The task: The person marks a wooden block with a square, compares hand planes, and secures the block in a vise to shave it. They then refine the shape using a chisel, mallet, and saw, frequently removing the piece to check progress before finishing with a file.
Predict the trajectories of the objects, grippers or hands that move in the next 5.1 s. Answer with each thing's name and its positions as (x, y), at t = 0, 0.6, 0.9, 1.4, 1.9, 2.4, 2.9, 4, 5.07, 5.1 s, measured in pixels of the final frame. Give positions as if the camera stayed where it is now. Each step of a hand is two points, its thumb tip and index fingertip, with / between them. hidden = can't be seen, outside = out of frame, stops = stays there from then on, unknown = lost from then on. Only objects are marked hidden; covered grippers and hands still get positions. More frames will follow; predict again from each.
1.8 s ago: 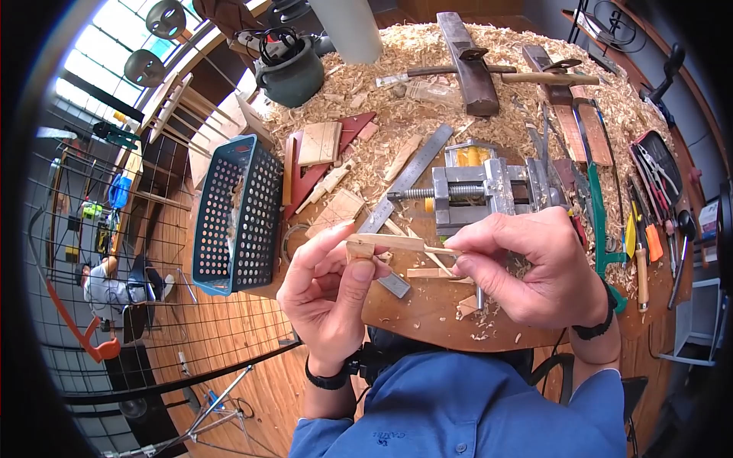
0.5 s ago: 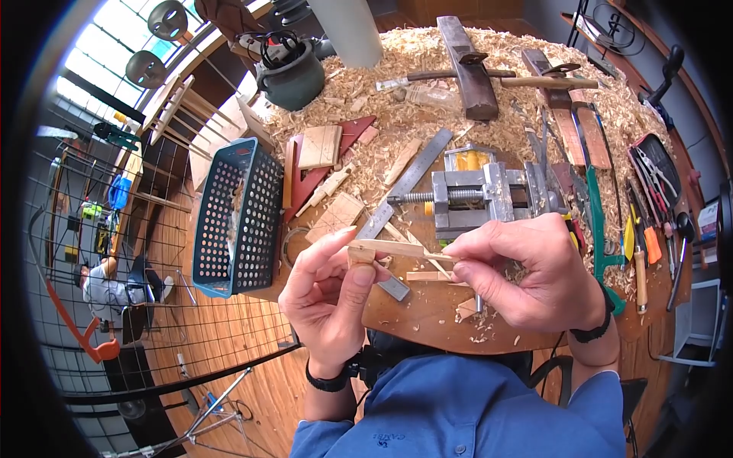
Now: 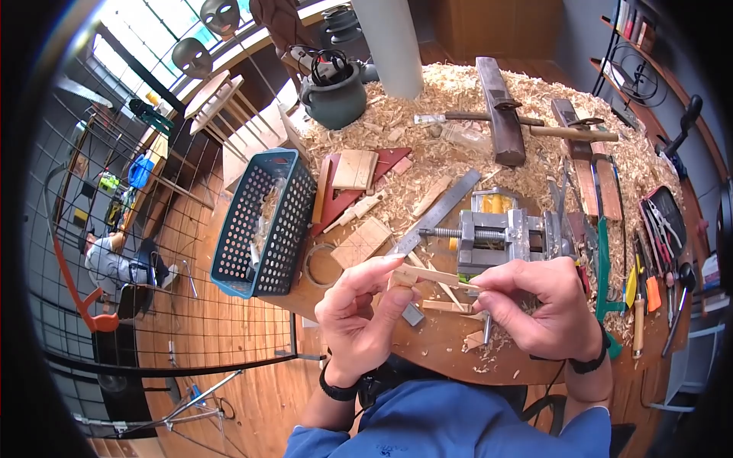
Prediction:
small pencil-marked wooden block: (407, 278) (430, 318) (428, 319) (386, 305) (409, 307) (431, 308) (453, 309) (462, 313) stops
thin wood sliver: (452, 281) (466, 301) (467, 301) (448, 291) (443, 291) (442, 289) hidden hidden hidden hidden
left hand: (404, 290)/(390, 254) (419, 316)/(405, 299) (400, 304)/(394, 293) (395, 300)/(374, 282) outside outside (457, 327)/(447, 285) (448, 324)/(461, 283) (452, 349)/(461, 276) (451, 350)/(461, 276)
right hand: (486, 297)/(480, 288) (491, 290)/(488, 278) (496, 289)/(490, 278) (498, 294)/(493, 288) (464, 310)/(467, 288) (463, 324)/(463, 295) (476, 311)/(475, 275) (486, 289)/(494, 285) (487, 289)/(493, 278) (486, 289)/(493, 278)

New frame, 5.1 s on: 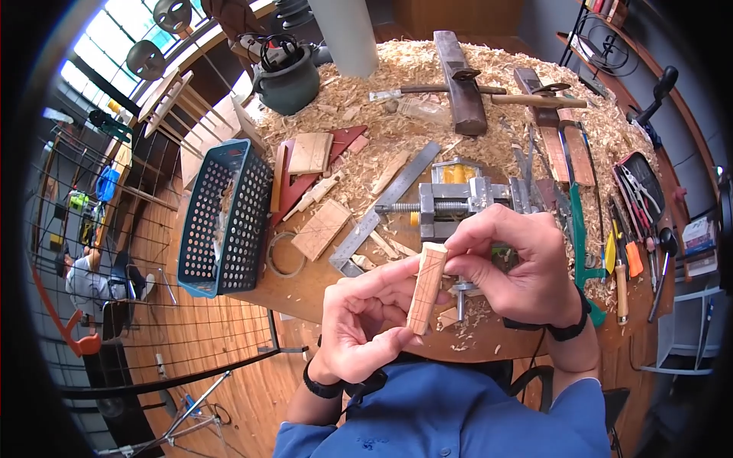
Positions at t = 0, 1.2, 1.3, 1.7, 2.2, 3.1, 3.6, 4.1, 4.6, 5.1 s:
small pencil-marked wooden block: (426, 289) (428, 283) (429, 285) (424, 286) (426, 262) (419, 268) (419, 268) (419, 269) (436, 293) (438, 335)
left hand: (416, 333)/(421, 252) (418, 322)/(418, 254) (418, 324)/(421, 257) (420, 325)/(419, 260) (394, 287)/(397, 249) (387, 289)/(380, 283) (390, 288)/(381, 287) (389, 289)/(380, 286) (445, 313)/(434, 305) (443, 345)/(426, 343)
right hand: (449, 264)/(453, 251) (451, 262)/(452, 246) (451, 261)/(451, 246) (452, 279)/(443, 245) (457, 257)/(455, 238) (459, 267)/(446, 238) (449, 279)/(447, 241) (449, 280)/(448, 246) (432, 304)/(435, 284) (502, 306)/(497, 303)

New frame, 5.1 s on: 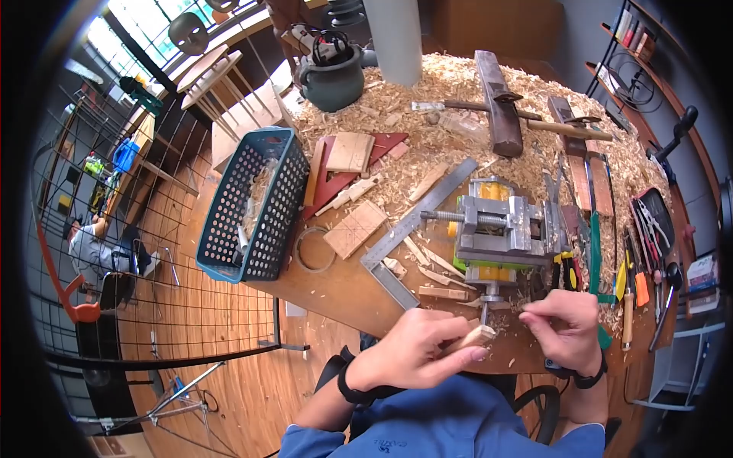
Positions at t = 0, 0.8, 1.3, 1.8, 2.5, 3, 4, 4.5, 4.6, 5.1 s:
small pencil-marked wooden block: (472, 340) (371, 254) (573, 164) (577, 199) (627, 207) (565, 215) (527, 223) (525, 257) (520, 271) (523, 267)
left hand: (476, 350)/(458, 347) (362, 241)/(382, 260) (578, 169)/(556, 190) (567, 225)/(558, 217) (617, 222)/(610, 204) (541, 215)/(533, 209) (544, 279)/(503, 216) (533, 286)/(509, 247) (524, 297)/(508, 256) (531, 282)/(514, 249)
right hand: (529, 317)/(526, 314) (508, 322)/(510, 314) (562, 228)/(569, 213) (589, 212)/(601, 195) (650, 205)/(641, 205) (575, 240)/(578, 198) (548, 252)/(559, 210) (537, 296)/(559, 270) (534, 312)/(551, 281) (574, 279)/(585, 250)

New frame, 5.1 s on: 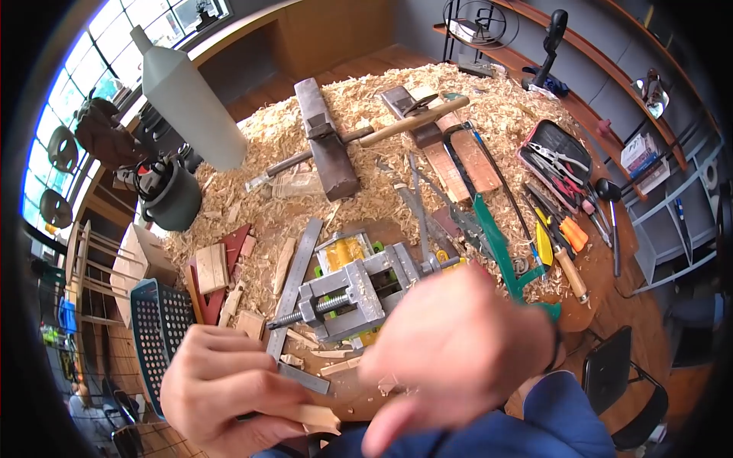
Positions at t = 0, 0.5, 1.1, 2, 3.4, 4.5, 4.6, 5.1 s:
small pencil-marked wooden block: (305, 417) (247, 367) (196, 249) (252, 255) (254, 230) stops
long narrow saw with grey handle: (423, 231) (423, 231) (431, 242) (504, 217) (348, 236) stops
left hand: (310, 435)/(297, 396) (253, 402)/(238, 342) (186, 277)/(213, 223) (252, 269)/(251, 219) (249, 248)/(236, 205) (252, 248)/(237, 210) (250, 248)/(237, 210) (247, 251)/(233, 211)
right hand: (369, 414)/(387, 363) (445, 294)/(460, 293) (439, 332)/(435, 317) (533, 316)/(525, 271) (436, 391)/(432, 342) (438, 398)/(433, 348) (438, 397)/(434, 348) (434, 399)/(428, 351)

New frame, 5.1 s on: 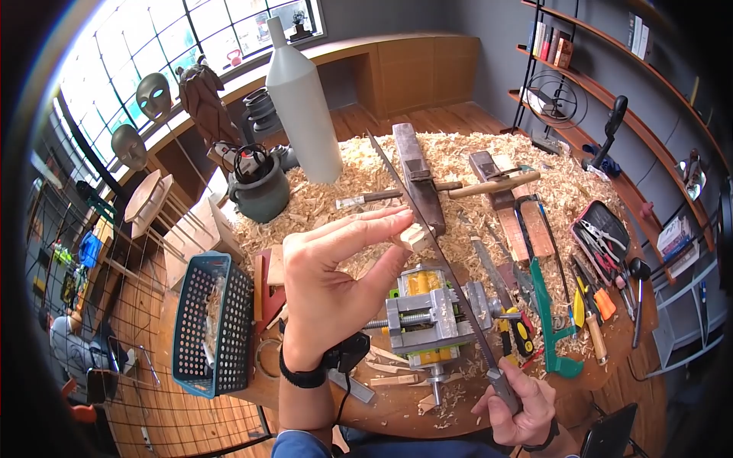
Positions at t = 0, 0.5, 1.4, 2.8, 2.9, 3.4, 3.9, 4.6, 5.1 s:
small pencil-marked wooden block: (415, 237) (415, 238) (416, 238) (481, 308) (482, 310) (481, 314) (478, 314) (457, 319) (457, 319)
long narrow saw with grey handle: (446, 266) (443, 266) (457, 273) (522, 300) (522, 301) (524, 301) (521, 301) (483, 334) (482, 334)
left hand: (401, 250)/(404, 217) (401, 249)/(403, 216) (409, 251)/(407, 220) (469, 309)/(475, 301) (468, 308)/(477, 300) (468, 309)/(478, 304) (461, 310)/(474, 305) (445, 329)/(451, 314) (446, 329)/(451, 313)
right hand: (492, 400)/(499, 357) (489, 401)/(498, 360) (492, 399)/(500, 358) (536, 396)/(544, 356) (537, 395)/(544, 356) (539, 395)/(547, 356) (537, 398)/(545, 358) (510, 397)/(505, 362) (507, 397)/(496, 364)

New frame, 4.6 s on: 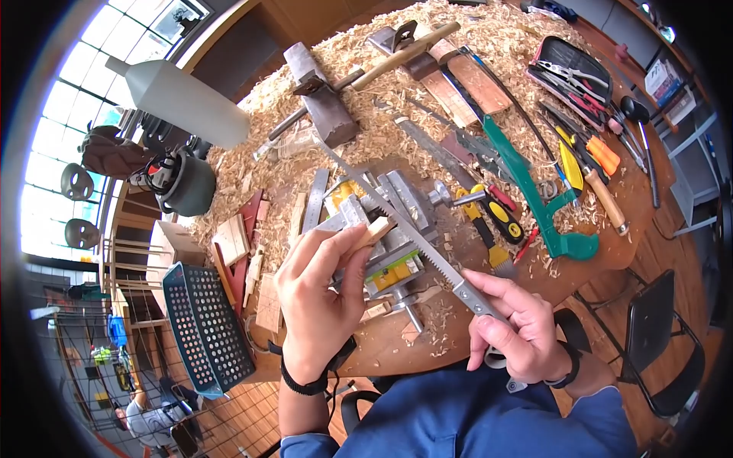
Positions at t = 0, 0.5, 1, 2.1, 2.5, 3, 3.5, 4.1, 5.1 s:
small pencil-marked wooden block: (371, 234) (371, 233) (370, 234) (385, 208) (378, 202) (368, 215) stops
long narrow saw with grey handle: (419, 240) (419, 240) (419, 239) (450, 168) (313, 113) (308, 127) (274, 147) (275, 163) (286, 151)
left hand: (360, 252)/(357, 231) (361, 251)/(357, 230) (361, 252)/(356, 231) (387, 227)/(371, 216) (379, 229)/(363, 208) (270, 277)/(293, 270) (264, 294)/(278, 272) (250, 285)/(262, 259) (239, 285)/(237, 248)
right hand: (485, 321)/(466, 270) (480, 322)/(457, 275) (478, 324)/(458, 275) (465, 248)/(474, 183) (384, 201)/(364, 142) (382, 199)/(358, 143) (377, 204)/(353, 149) (393, 198)/(350, 157) (379, 199)/(354, 148)

